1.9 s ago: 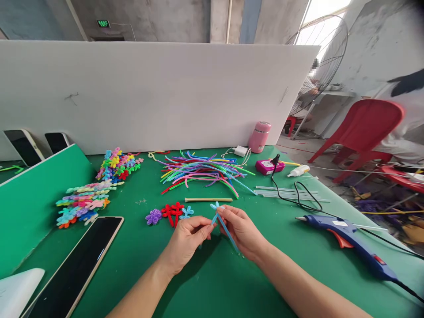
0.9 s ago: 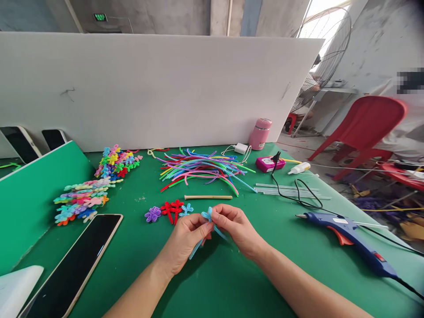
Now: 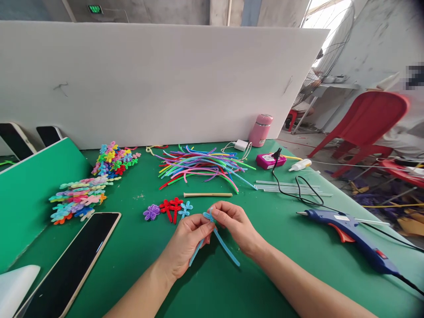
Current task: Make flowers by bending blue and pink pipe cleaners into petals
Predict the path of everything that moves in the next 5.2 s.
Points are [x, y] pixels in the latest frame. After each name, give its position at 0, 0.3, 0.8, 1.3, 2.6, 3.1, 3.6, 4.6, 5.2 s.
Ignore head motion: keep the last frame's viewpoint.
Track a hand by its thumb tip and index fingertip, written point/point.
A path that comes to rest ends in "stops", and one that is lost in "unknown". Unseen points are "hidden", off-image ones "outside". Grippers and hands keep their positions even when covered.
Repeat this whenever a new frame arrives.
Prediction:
light blue pipe cleaner flower: [211, 222] [211, 224] [212, 225] [207, 219] [202, 217] stops
left hand: [216, 223]/[214, 231] [212, 219]/[212, 232] [216, 223]/[211, 238] [207, 214]/[207, 225] [207, 212]/[207, 219] [206, 211]/[205, 220] [205, 212]/[205, 220] [208, 213]/[205, 219] [207, 213]/[204, 223]
right hand: [211, 209]/[212, 219] [210, 213]/[212, 223] [208, 213]/[212, 222] [210, 211]/[212, 220] [207, 223]/[209, 234] [209, 211]/[214, 224] [207, 211]/[212, 221] [208, 223]/[205, 220] [209, 220]/[208, 220]

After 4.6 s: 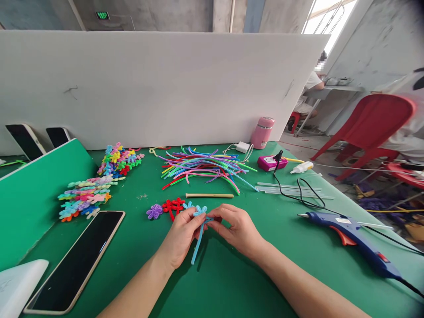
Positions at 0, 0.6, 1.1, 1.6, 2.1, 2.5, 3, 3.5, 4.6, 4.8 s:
light blue pipe cleaner flower: [202, 218] [203, 217] [209, 213] [208, 214] [205, 218] [205, 219] [204, 216] stops
left hand: [209, 213]/[207, 219] [209, 213]/[205, 222] [210, 214]/[205, 226] [205, 214]/[202, 224] [209, 216]/[203, 229] [209, 218]/[204, 228] [206, 211]/[204, 222] [205, 214]/[204, 225] [209, 212]/[203, 224] [208, 212]/[204, 220]
right hand: [209, 222]/[206, 220] [210, 219]/[209, 220] [214, 212]/[219, 219] [214, 214]/[218, 222] [211, 219]/[215, 227] [210, 220]/[215, 228] [211, 221]/[204, 215] [211, 222]/[205, 219] [210, 217]/[208, 220] [212, 218]/[205, 211]

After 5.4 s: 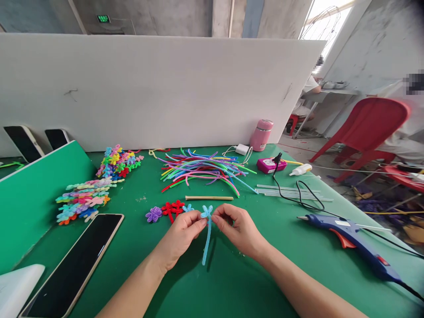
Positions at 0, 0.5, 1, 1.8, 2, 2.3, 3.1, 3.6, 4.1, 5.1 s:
light blue pipe cleaner flower: [209, 217] [210, 215] [215, 209] [206, 219] [205, 219] [203, 217] [204, 217] [202, 217] [205, 219] [206, 219]
right hand: [214, 217]/[214, 224] [213, 214]/[218, 223] [218, 207]/[221, 218] [209, 218]/[212, 227] [209, 219]/[209, 225] [210, 223]/[205, 217] [212, 222]/[206, 220] [214, 220]/[208, 214] [213, 224]/[210, 227] [212, 225]/[207, 223]

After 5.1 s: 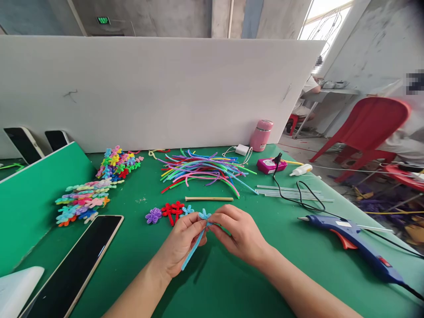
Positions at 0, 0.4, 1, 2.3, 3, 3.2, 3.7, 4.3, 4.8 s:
light blue pipe cleaner flower: [205, 221] [208, 222] [208, 216] [219, 218] [212, 223] [211, 225] [204, 222] [198, 215] [209, 214]
left hand: [209, 219]/[205, 228] [211, 222]/[208, 235] [207, 217]/[206, 226] [214, 222]/[214, 236] [214, 224]/[214, 235] [214, 228]/[212, 242] [208, 226]/[210, 239] [198, 219]/[204, 230] [206, 224]/[209, 225]
right hand: [212, 227]/[207, 224] [212, 222]/[219, 231] [213, 211]/[217, 223] [215, 217]/[218, 226] [214, 219]/[212, 221] [212, 220]/[215, 226] [206, 219]/[208, 222] [205, 222]/[207, 233] [208, 218]/[211, 225]

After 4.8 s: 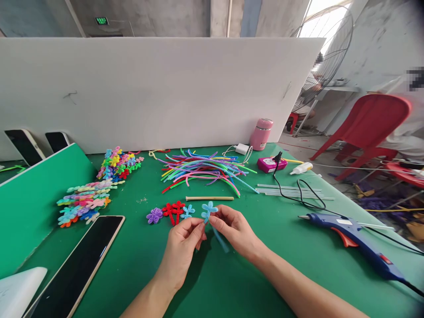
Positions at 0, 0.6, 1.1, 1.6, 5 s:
light blue pipe cleaner flower: [209, 214] [211, 215] [222, 203] [213, 212] [193, 216]
left hand: [207, 224]/[210, 224] [204, 227]/[207, 241] [205, 229]/[206, 241] [210, 231]/[211, 245] [196, 216]/[196, 219]
right hand: [209, 217]/[211, 225] [208, 216]/[214, 226] [220, 203]/[222, 212] [212, 214]/[217, 224] [199, 219]/[189, 209]

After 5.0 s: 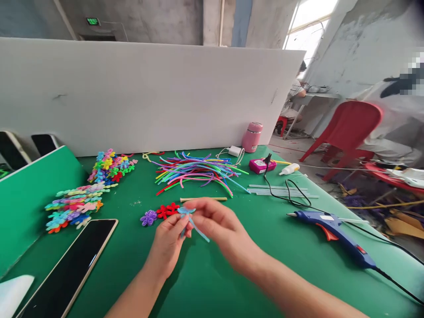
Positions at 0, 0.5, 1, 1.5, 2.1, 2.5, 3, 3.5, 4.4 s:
light blue pipe cleaner flower: [187, 216] [204, 216] [194, 213] [195, 219] [198, 225] [193, 219] stops
left hand: [190, 216]/[190, 219] [210, 218]/[211, 230] [196, 215]/[198, 222] [197, 215]/[196, 223] [199, 221]/[196, 235] [192, 213]/[193, 223] [199, 218]/[200, 226] [199, 217]/[198, 222] [198, 218]/[198, 219]
right hand: [192, 217]/[183, 209] [205, 206]/[210, 218] [199, 220]/[200, 229] [202, 221]/[206, 228] [203, 218]/[206, 226] [199, 229]/[204, 236] [200, 228]/[206, 235] [201, 215]/[207, 227] [202, 226]/[196, 220]

